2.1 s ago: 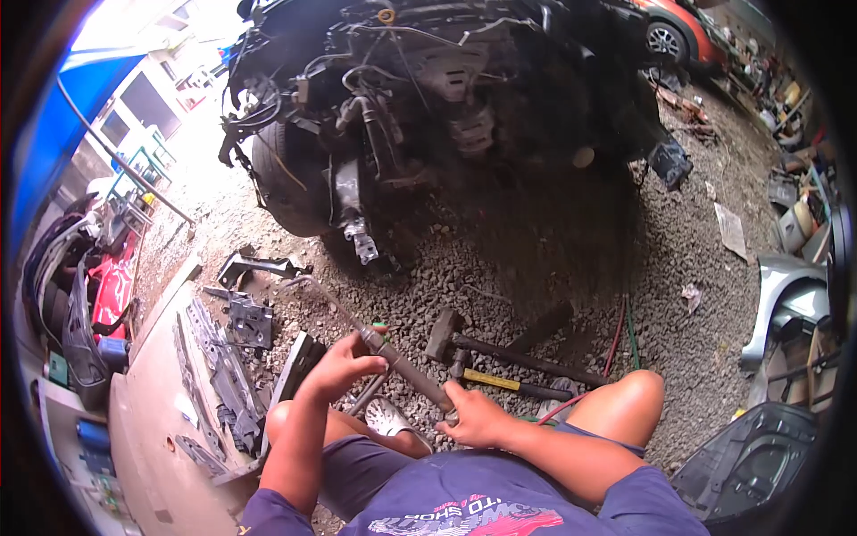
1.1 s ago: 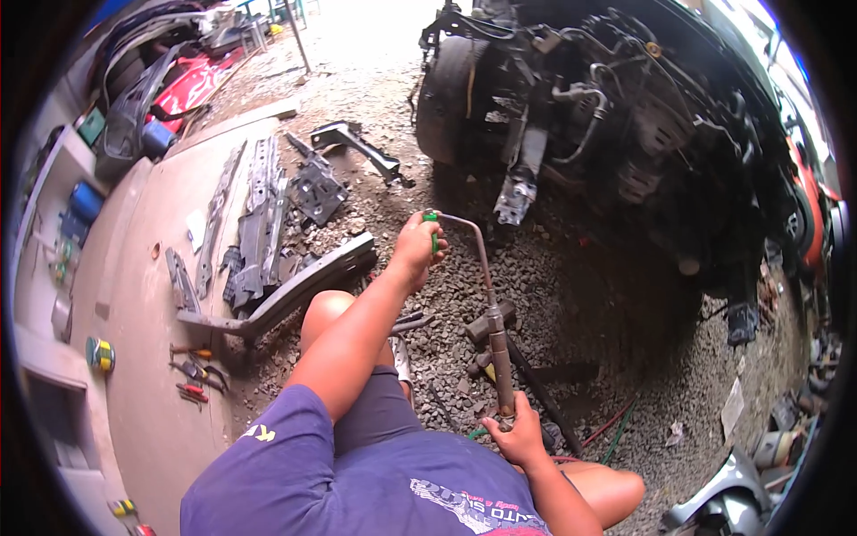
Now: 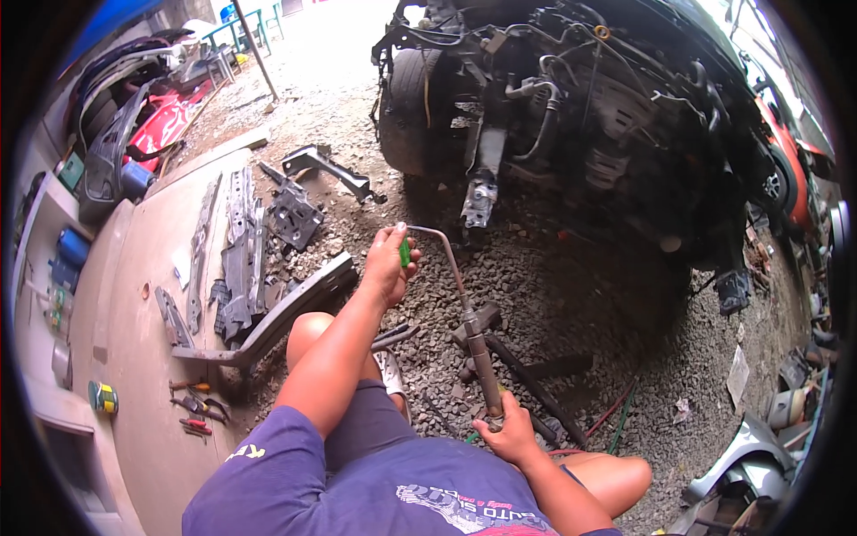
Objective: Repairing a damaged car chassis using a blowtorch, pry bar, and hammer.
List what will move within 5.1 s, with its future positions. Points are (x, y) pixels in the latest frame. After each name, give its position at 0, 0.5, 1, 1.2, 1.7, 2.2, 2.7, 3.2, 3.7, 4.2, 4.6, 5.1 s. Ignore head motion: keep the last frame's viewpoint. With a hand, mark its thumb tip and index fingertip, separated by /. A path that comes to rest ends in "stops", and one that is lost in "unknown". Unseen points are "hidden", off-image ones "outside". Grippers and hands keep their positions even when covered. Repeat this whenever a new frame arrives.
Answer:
gas blowtorch: (473, 330) (469, 332) (480, 327) (478, 328) (503, 340) (556, 330) (558, 315) (550, 292) (546, 292) (541, 288) (541, 290) (544, 294)
green lighter: (404, 249) (399, 250) (441, 295) (447, 324) (466, 313) (461, 355) (488, 398) (528, 457) (409, 343) (370, 299) (355, 282) (356, 286)
left hand: (398, 223)/(404, 231) (387, 221)/(406, 239) (439, 263)/(458, 293) (467, 308)/(467, 319) (480, 318)/(470, 331) (487, 372)/(495, 353) outside (531, 478)/(543, 443) (297, 290)/(290, 301) (295, 277)/(298, 291) (366, 285)/(358, 291) (365, 301)/(355, 303)
right hand: (474, 422)/(492, 400) (473, 424)/(490, 402) (477, 418)/(494, 396) (477, 412)/(496, 393) (484, 419)/(503, 369) (525, 405)/(525, 401) (530, 404)/(530, 401) (525, 407)/(530, 393) stops

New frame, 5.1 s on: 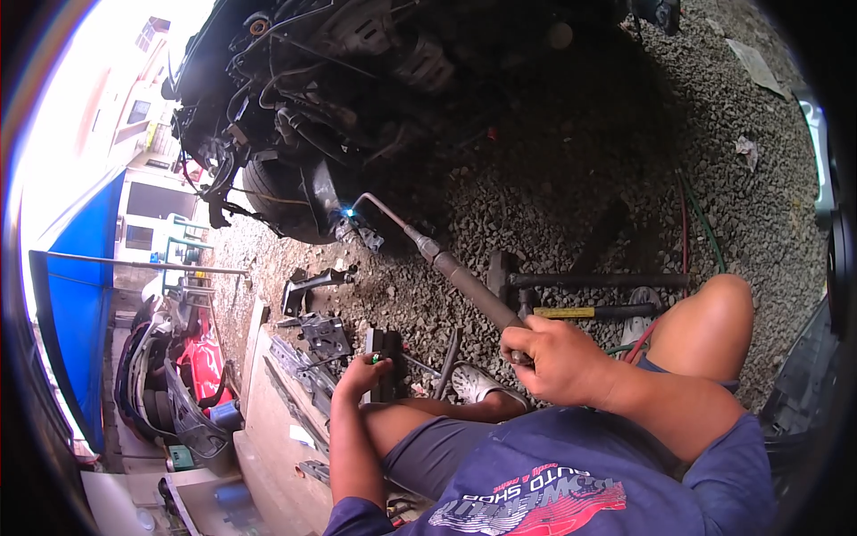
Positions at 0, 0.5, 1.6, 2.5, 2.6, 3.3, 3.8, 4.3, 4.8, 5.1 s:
right hand: (518, 365)/(515, 355) (519, 365)/(517, 351) (513, 348)/(509, 339) (510, 341)/(508, 332) (510, 341)/(508, 333) (510, 343)/(509, 333) (512, 354)/(513, 341) stops

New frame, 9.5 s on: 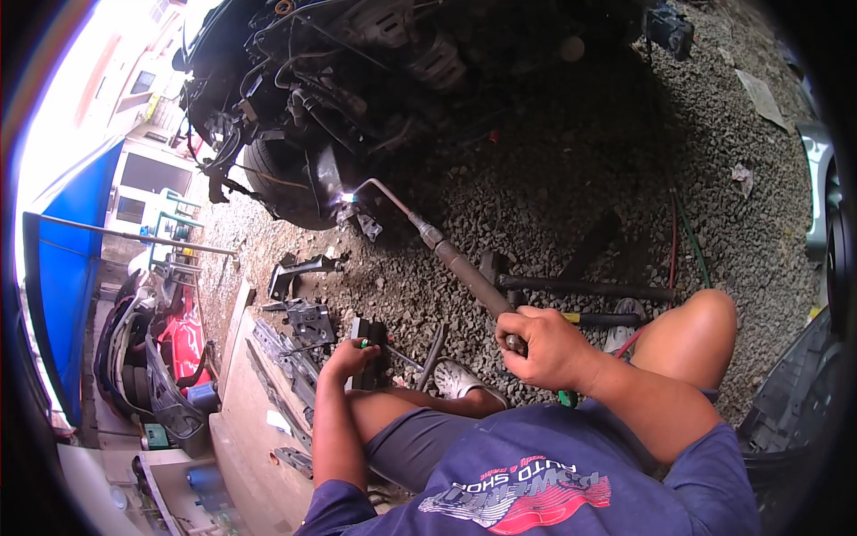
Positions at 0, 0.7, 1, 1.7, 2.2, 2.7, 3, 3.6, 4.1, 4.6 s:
gas blowtorch: (443, 248) (445, 254) (446, 257) (454, 260) (452, 260) (446, 251) (442, 251) (447, 254) (452, 259) (454, 265)
green lighter: (364, 343) (363, 341) (425, 315) (470, 305) (468, 302) (461, 293) (459, 292) (462, 294) (467, 301) (468, 306)
left hand: (378, 349)/(372, 352) (378, 345)/(373, 348) (444, 313)/(448, 292) (493, 308)/(482, 292) (486, 306)/(478, 294) (481, 295)/(470, 286) (479, 293)/(470, 286) (481, 295)/(473, 285) (488, 305)/(479, 293) (489, 309)/(480, 297)
right hand: (507, 353)/(507, 342) (509, 360)/(509, 351) (512, 364)/(511, 353) (513, 365)/(505, 355) (509, 359)/(500, 352) (500, 349)/(492, 343) (497, 348)/(490, 342) (499, 351)/(493, 345) (505, 358)/(498, 352) (511, 362)/(503, 358)

